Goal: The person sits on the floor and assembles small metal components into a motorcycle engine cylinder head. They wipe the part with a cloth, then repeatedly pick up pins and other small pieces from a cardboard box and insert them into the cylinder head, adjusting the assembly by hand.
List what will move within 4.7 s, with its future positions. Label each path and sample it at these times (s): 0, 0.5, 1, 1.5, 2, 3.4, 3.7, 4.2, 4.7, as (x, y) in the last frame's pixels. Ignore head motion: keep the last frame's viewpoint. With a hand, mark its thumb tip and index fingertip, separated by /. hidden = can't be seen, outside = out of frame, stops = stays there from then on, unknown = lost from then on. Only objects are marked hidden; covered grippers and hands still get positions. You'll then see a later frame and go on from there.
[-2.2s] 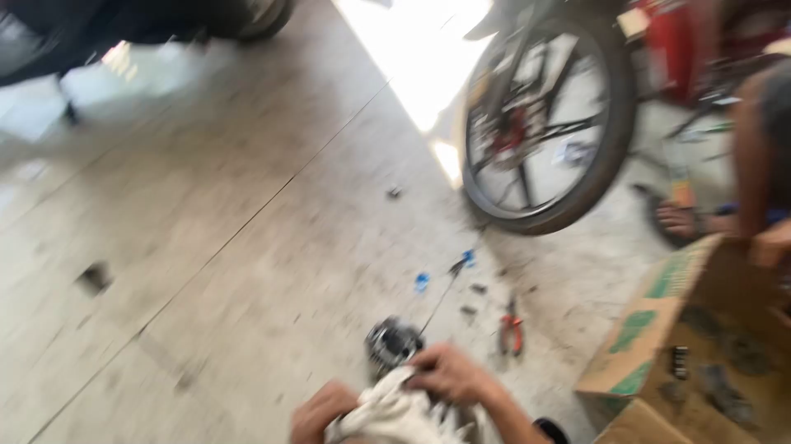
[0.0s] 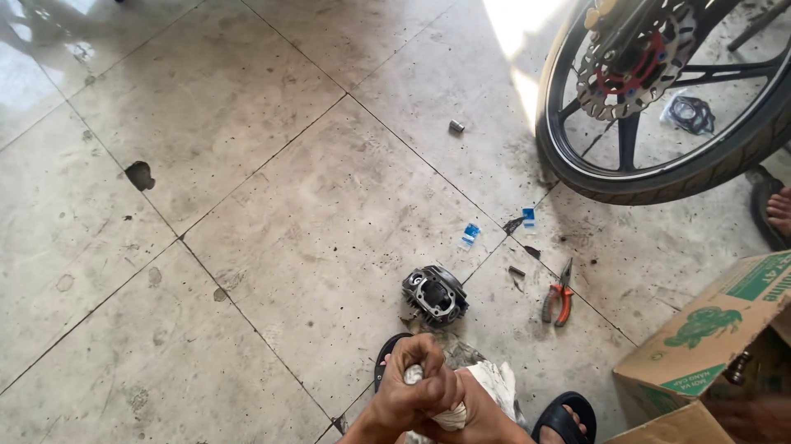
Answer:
stained white rag: (463, 395) (476, 410) (463, 411) (478, 417) outside outside outside outside (496, 425)
metal engine cylinder head: (434, 296) (434, 296) (434, 296) (434, 296) (434, 296) (434, 296) (434, 296) (431, 303) (413, 284)
left hand: (439, 390)/(424, 378) outside outside outside/(440, 416) (473, 441)/(489, 426) (489, 412)/(486, 397) (494, 424)/(488, 408) (470, 352)/(466, 331) (441, 358)/(441, 326)

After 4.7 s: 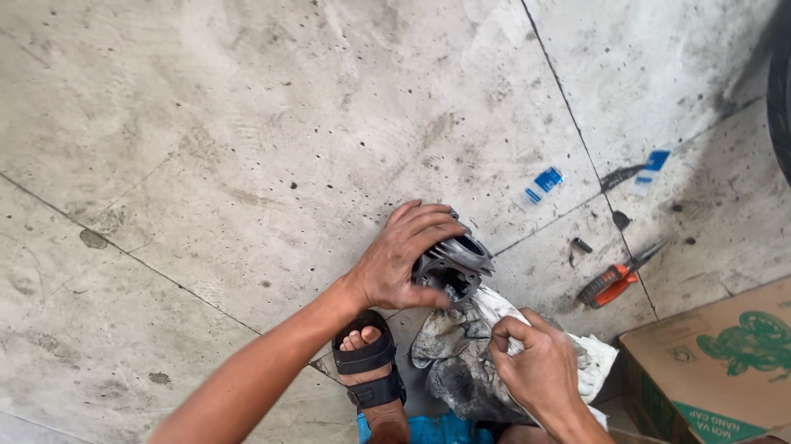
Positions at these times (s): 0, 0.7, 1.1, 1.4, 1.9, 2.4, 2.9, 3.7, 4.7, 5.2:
stained white rag: (488, 358) (476, 344) (475, 337) (473, 334) (488, 340) (439, 361) (439, 353) (448, 323) (455, 282) (455, 282)
metal engine cylinder head: (451, 265) (416, 230) (415, 209) (418, 205) (427, 217) (425, 232) (421, 253) (416, 250) (544, 300) (589, 317)
open cardboard box: (717, 370) (717, 370) (717, 370) (717, 370) (717, 370) (717, 370) (717, 370) (717, 370) (695, 375) (701, 372)
left hand: (449, 310)/(460, 232) (423, 273)/(454, 209) (419, 267)/(449, 214) (415, 252)/(452, 225) (421, 283)/(453, 226) (420, 278)/(447, 217) (415, 286)/(453, 211) (410, 272)/(412, 192) unknown
right hand: (500, 347)/(503, 353) (501, 334)/(500, 341) (488, 334)/(490, 343) (477, 337)/(481, 346) (477, 342)/(481, 352) (481, 322)/(492, 318) (504, 352)/(531, 351) (491, 316)/(531, 267) (648, 436)/(641, 387) (684, 306)/(687, 307)

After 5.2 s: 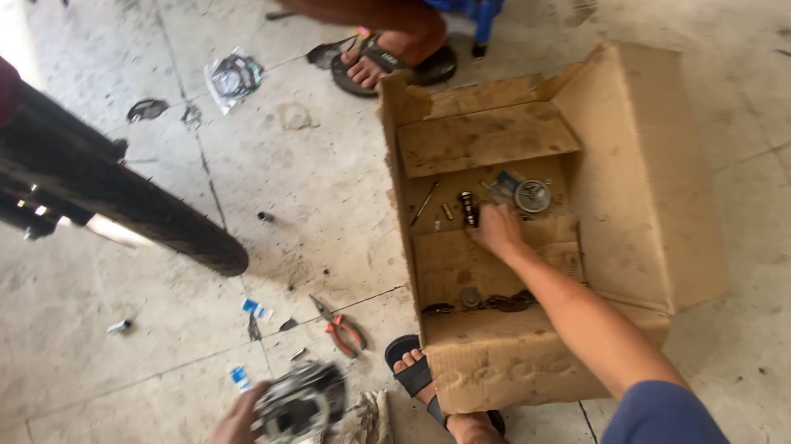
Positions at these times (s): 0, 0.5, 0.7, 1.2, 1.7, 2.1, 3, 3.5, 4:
metal engine cylinder head: (300, 401) (371, 371) (345, 371) (326, 362) (311, 374) (292, 367) (292, 367) (292, 367) (326, 363)
steel camshaft: (468, 207) (465, 198) (466, 198) (470, 205) (456, 223) (443, 299) (364, 364) (367, 363) (388, 359)
left hand: (293, 437)/(286, 382) (347, 412)/(349, 341) (314, 386)/(336, 335) (282, 382)/(295, 332) (310, 402)/(291, 368) (348, 389)/(336, 347) (343, 393)/(343, 375) (348, 392)/(347, 377) (337, 393)/(320, 381)
right hand: (472, 229)/(483, 222) (472, 213)/(475, 193) (472, 220)/(473, 204) (468, 214)/(472, 192) (464, 236)/(459, 220) (438, 327)/(432, 306) (356, 415)/(352, 368) (357, 384)/(355, 362) (385, 370)/(374, 346)

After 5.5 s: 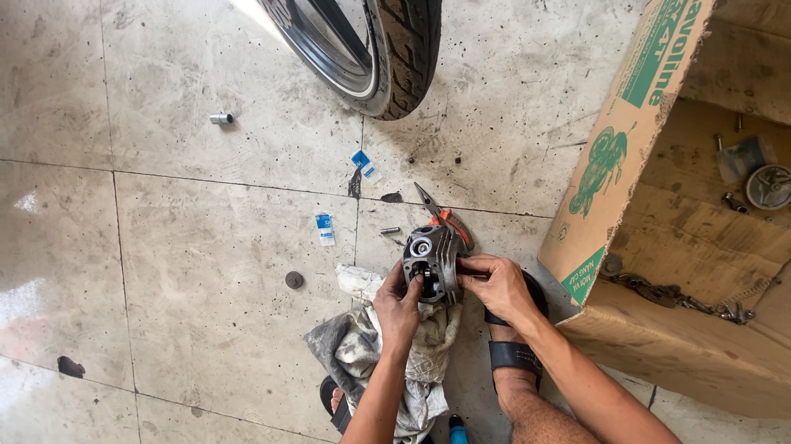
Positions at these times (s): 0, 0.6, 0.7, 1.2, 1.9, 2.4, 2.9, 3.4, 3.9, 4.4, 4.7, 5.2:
metal engine cylinder head: (431, 261) (434, 261) (433, 259) (440, 261) (474, 236) (496, 213) (431, 255) (363, 270) (322, 284) (368, 246) (418, 232) (457, 218)
open cardboard box: (680, 210) (680, 210) (680, 210) (680, 210) (709, 162) (659, 218) stops
small dark rocker arm: hidden hidden hidden (647, 258) (647, 258) (595, 268) (560, 272) (402, 242) (385, 248) hidden hidden hidden
short steel pin: (734, 202) (734, 202) (734, 202) (734, 202) (734, 202) hidden hidden hidden hidden hidden hidden (652, 187)
left hand: (420, 277)/(404, 257) (420, 279)/(404, 260) (420, 278)/(404, 260) (436, 282)/(386, 270) (436, 302)/(413, 229) (441, 270)/(440, 221) (421, 287)/(414, 242) (374, 283)/(358, 256) (383, 286)/(362, 251) (374, 264)/(348, 260) (390, 252)/(361, 265) (406, 243)/(384, 262)
right hand: (455, 278)/(455, 261) (459, 273)/(457, 263) (460, 271)/(459, 262) (457, 297)/(452, 269) (660, 316)/(639, 278) (599, 277)/(592, 263) (576, 279)/(578, 266) (403, 256)/(397, 248) (387, 247)/(384, 251) (495, 218)/(498, 209) (677, 194)/(678, 170) (635, 200)/(630, 184)

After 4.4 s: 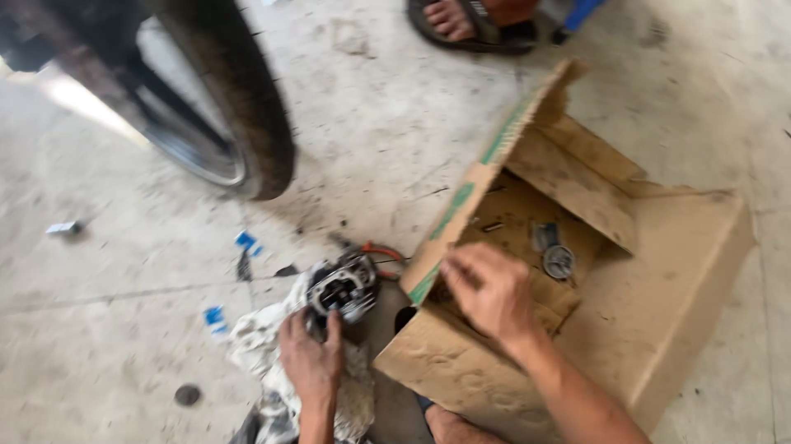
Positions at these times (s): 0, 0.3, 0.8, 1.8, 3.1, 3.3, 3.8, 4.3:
stained white rag: (297, 376) (297, 376) (297, 376) (326, 382) outside stops
metal engine cylinder head: (342, 290) (349, 291) (369, 288) (395, 291) stops
open cardboard box: (562, 271) (562, 271) (562, 271) (555, 293) (600, 287) stops
short steel pin: hidden hidden (563, 243) hidden (364, 374) (361, 389) (380, 390) (376, 391)
left hand: (335, 316)/(308, 313) (349, 305)/(320, 319) (363, 296)/(341, 315) (310, 367)/(304, 354) (378, 371)/(376, 358) (381, 382)/(374, 374) (391, 386)/(386, 385) (393, 387)/(383, 388)
right hand: (445, 267)/(448, 259) (575, 252)/(574, 234) (547, 257)/(543, 244) (464, 358)/(452, 332) (395, 368)/(388, 350) (397, 381)/(390, 363) (405, 392)/(396, 370) (407, 387)/(398, 370)

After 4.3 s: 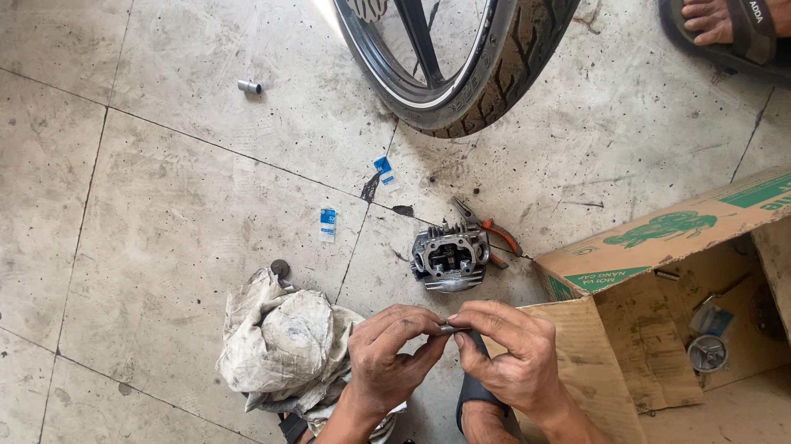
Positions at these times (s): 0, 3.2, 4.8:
open cardboard box: (674, 321) (674, 321) outside
left hand: (446, 335)/(439, 332) (480, 380)/(482, 372) (698, 349)/(717, 329)
right hand: (459, 340)/(456, 321) (765, 181)/(739, 169) (671, 334)/(673, 338)

